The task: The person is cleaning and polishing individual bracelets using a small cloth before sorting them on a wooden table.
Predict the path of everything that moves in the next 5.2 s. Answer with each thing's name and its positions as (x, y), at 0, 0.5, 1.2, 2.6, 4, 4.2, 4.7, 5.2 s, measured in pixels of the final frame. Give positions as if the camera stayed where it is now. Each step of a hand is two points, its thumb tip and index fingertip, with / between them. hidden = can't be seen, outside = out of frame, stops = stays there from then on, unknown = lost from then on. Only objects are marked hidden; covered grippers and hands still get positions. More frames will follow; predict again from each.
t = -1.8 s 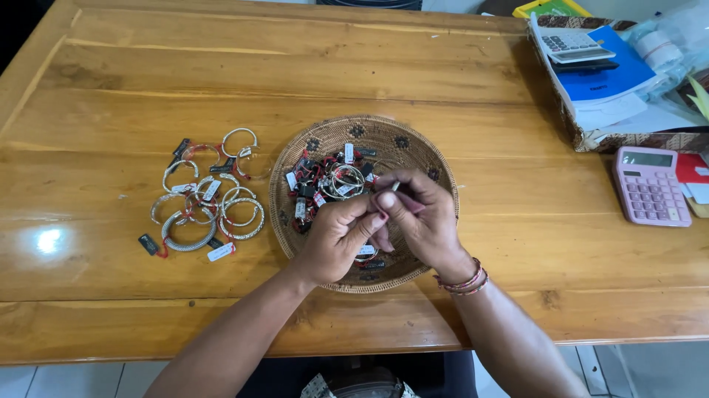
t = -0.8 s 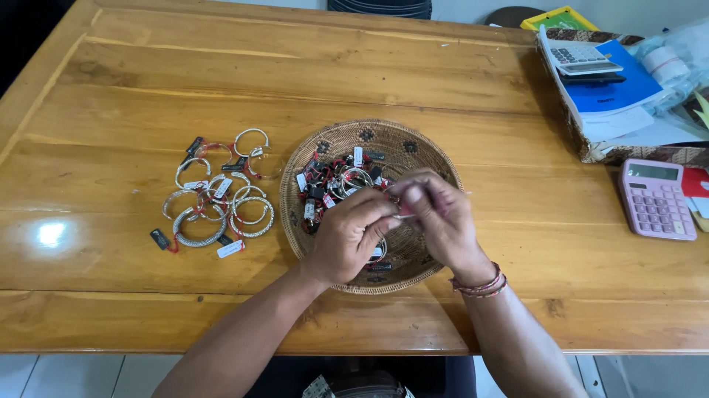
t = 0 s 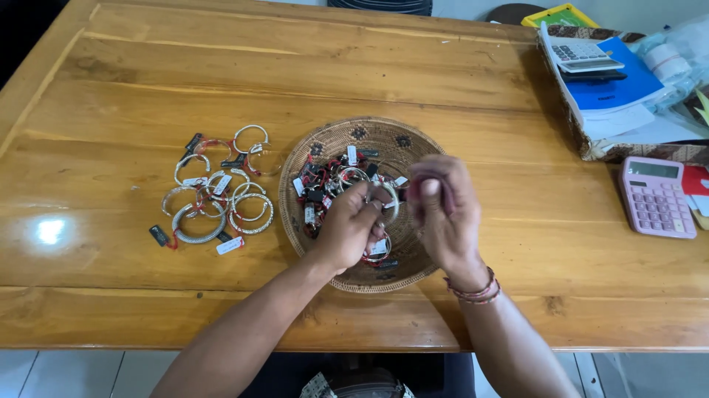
pink polishing cloth: (428, 192) (388, 200) (400, 190) (409, 182) (402, 177) (396, 181) (386, 202) (390, 210)
silver bracelet with tag: (384, 201) (370, 183) (387, 168) (382, 180) (367, 184) (369, 177) (378, 168) (393, 179)
left hand: (375, 204)/(390, 199) (368, 189)/(378, 184) (375, 170)/(395, 154) (369, 177)/(387, 160) (353, 158)/(365, 154) (351, 160)/(364, 155) (356, 162)/(371, 156) (384, 175)/(402, 171)
right hand: (434, 177)/(413, 167) (381, 208)/(390, 199) (390, 193)/(391, 188) (433, 153)/(398, 176) (400, 182)/(414, 169) (380, 185)/(380, 183) (378, 189)/(372, 201) (397, 184)/(396, 182)

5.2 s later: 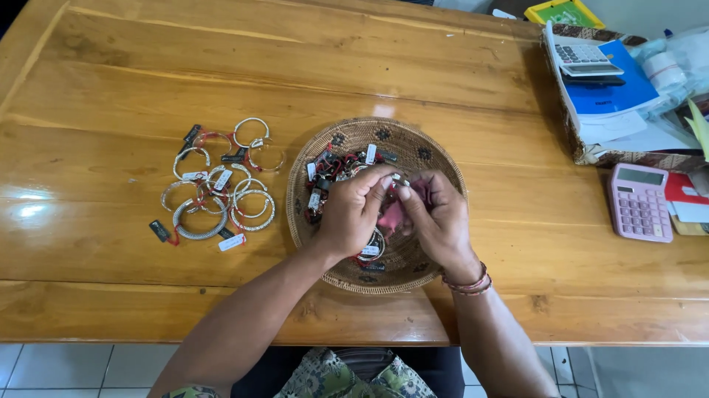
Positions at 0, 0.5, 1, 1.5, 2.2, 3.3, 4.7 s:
left hand: (390, 180)/(408, 177) (395, 184)/(411, 183) (392, 183)/(407, 181) (387, 181)/(403, 179) (393, 184)/(408, 184) (392, 184)/(404, 183) (410, 221)/(409, 226)
right hand: (402, 189)/(401, 186) (413, 183)/(412, 197) (408, 186)/(400, 201) (392, 202)/(386, 210) (407, 186)/(389, 213) (408, 207)/(387, 216) (399, 212)/(406, 201)

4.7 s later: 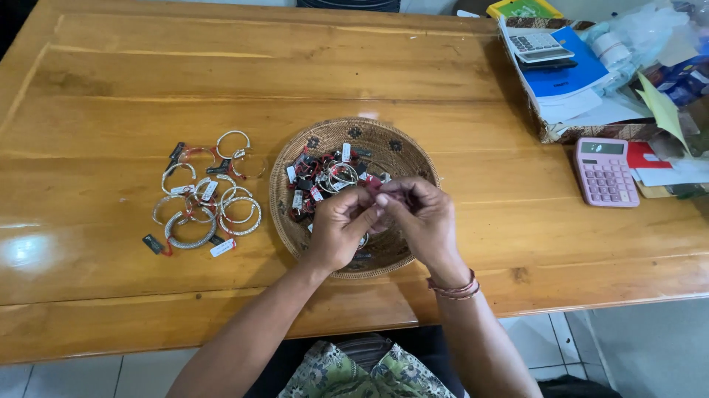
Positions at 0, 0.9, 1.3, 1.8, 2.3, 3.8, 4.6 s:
pink polishing cloth: (377, 193) (372, 208) (375, 215) (379, 206) (377, 214) (376, 219) (396, 207)
left hand: (384, 207)/(384, 212) (390, 222)/(394, 227) (395, 233)/(393, 238) (387, 233)/(391, 246) (371, 210)/(381, 223) (375, 213)/(379, 211) (376, 210)/(381, 212)
right hand: (374, 201)/(380, 190) (395, 183)/(382, 185) (384, 190)/(381, 187) (385, 182)/(377, 184) (381, 197)/(386, 218) (379, 215)/(387, 214) (398, 187)/(391, 207)

